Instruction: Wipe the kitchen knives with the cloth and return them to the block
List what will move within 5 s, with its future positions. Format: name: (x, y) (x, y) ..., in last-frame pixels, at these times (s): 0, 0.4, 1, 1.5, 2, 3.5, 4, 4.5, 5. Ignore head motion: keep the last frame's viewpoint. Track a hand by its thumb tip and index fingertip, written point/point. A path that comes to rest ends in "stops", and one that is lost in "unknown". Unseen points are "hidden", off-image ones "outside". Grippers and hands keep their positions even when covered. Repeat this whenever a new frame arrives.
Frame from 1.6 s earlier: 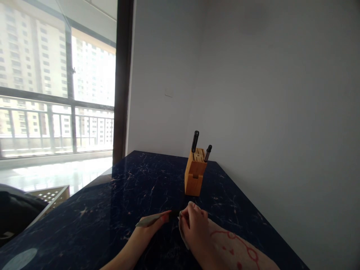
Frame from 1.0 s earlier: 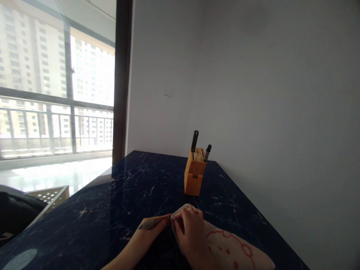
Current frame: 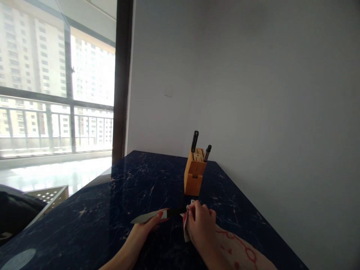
small black-handled knife: (160, 214) (162, 215) (159, 212) (163, 208) (210, 144) (207, 151) stops
pale cloth with red cartoon print: (227, 242) (225, 242) (223, 242) (223, 244) (209, 237) stops
left hand: (163, 211)/(167, 209) (164, 213)/(168, 210) (161, 209)/(164, 207) (159, 207)/(168, 207) (167, 213)/(168, 230) (167, 215)/(169, 232) stops
right hand: (193, 209)/(190, 210) (187, 213)/(183, 214) (182, 217)/(179, 219) (187, 205)/(181, 200) (218, 135)/(215, 138) (208, 141)/(211, 137) (208, 144)/(208, 151) (217, 135)/(215, 137) (220, 157)/(227, 154)

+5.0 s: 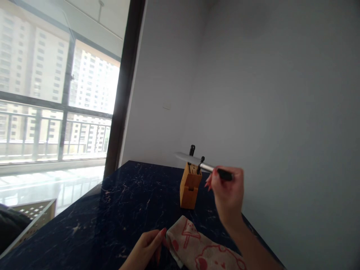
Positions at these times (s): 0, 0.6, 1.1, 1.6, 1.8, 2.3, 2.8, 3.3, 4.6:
large knife with black and steel handle: (204, 166) (161, 221) (147, 205) (165, 209) (168, 214) (168, 224) (170, 227) (170, 227) (169, 230)
pale cloth with red cartoon print: (204, 251) (204, 251) (213, 252) (222, 250) (222, 249) (224, 253) (212, 251) stops
left hand: (166, 229)/(168, 247) (161, 220)/(175, 231) (156, 216)/(158, 221) (157, 223)/(160, 220) (158, 225)/(161, 228) (159, 232)/(159, 241) (160, 236)/(161, 241) (159, 237)/(160, 241) (161, 238)/(163, 243)
right hand: (215, 174)/(220, 171) (169, 239)/(169, 234) (181, 241)/(177, 230) (191, 230)/(187, 226) (184, 234)/(181, 226) (186, 227)/(186, 228) (177, 232)/(172, 231) (168, 243)/(167, 235) (177, 226)/(172, 229)

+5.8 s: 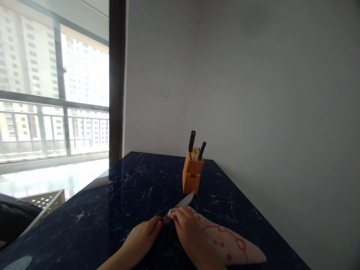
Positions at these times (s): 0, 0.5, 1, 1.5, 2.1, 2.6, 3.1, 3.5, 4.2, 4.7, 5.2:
pale cloth with red cartoon print: (217, 238) (216, 238) (216, 236) (220, 239) (216, 239) (227, 240) (225, 239) (236, 240) (232, 240) (230, 240) (227, 240)
right hand: (177, 218)/(170, 219) (178, 220)/(170, 223) (180, 219)/(172, 219) (182, 216)/(175, 218) (177, 216)/(171, 218) (191, 205)/(185, 207) (189, 206)/(184, 207) (203, 198)/(201, 199) (193, 208)/(188, 208) (191, 209)/(186, 209) (189, 209)/(184, 210)

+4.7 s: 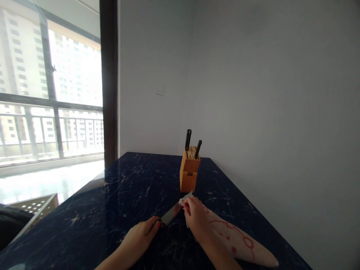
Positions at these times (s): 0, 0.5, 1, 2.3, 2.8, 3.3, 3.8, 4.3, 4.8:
pale cloth with red cartoon print: (226, 235) (223, 235) (224, 235) (232, 237) (230, 237) (218, 234) (211, 234) stops
left hand: (160, 221)/(162, 227) (160, 222)/(162, 227) (160, 222)/(162, 227) (161, 223)/(164, 227) (162, 224)/(164, 228) (160, 223)/(163, 227) (159, 233)/(162, 229) (158, 233)/(163, 229) (161, 229)/(163, 230)
right hand: (188, 207)/(183, 208) (187, 207)/(181, 208) (188, 209)/(182, 209) (199, 200)/(195, 199) (197, 202)/(193, 201) (182, 213)/(177, 213) (174, 219)/(168, 219) (171, 227)/(166, 227) (172, 230)/(167, 229)

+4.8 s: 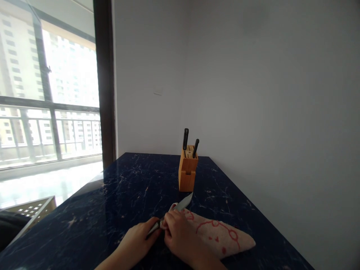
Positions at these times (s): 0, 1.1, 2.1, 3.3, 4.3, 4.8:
pale cloth with red cartoon print: (207, 232) (216, 234) (208, 234) stops
right hand: (171, 230)/(165, 228) (181, 214)/(175, 213) (170, 219)/(164, 220) (169, 228)/(163, 226) (168, 226)/(163, 225) (167, 223)/(162, 224)

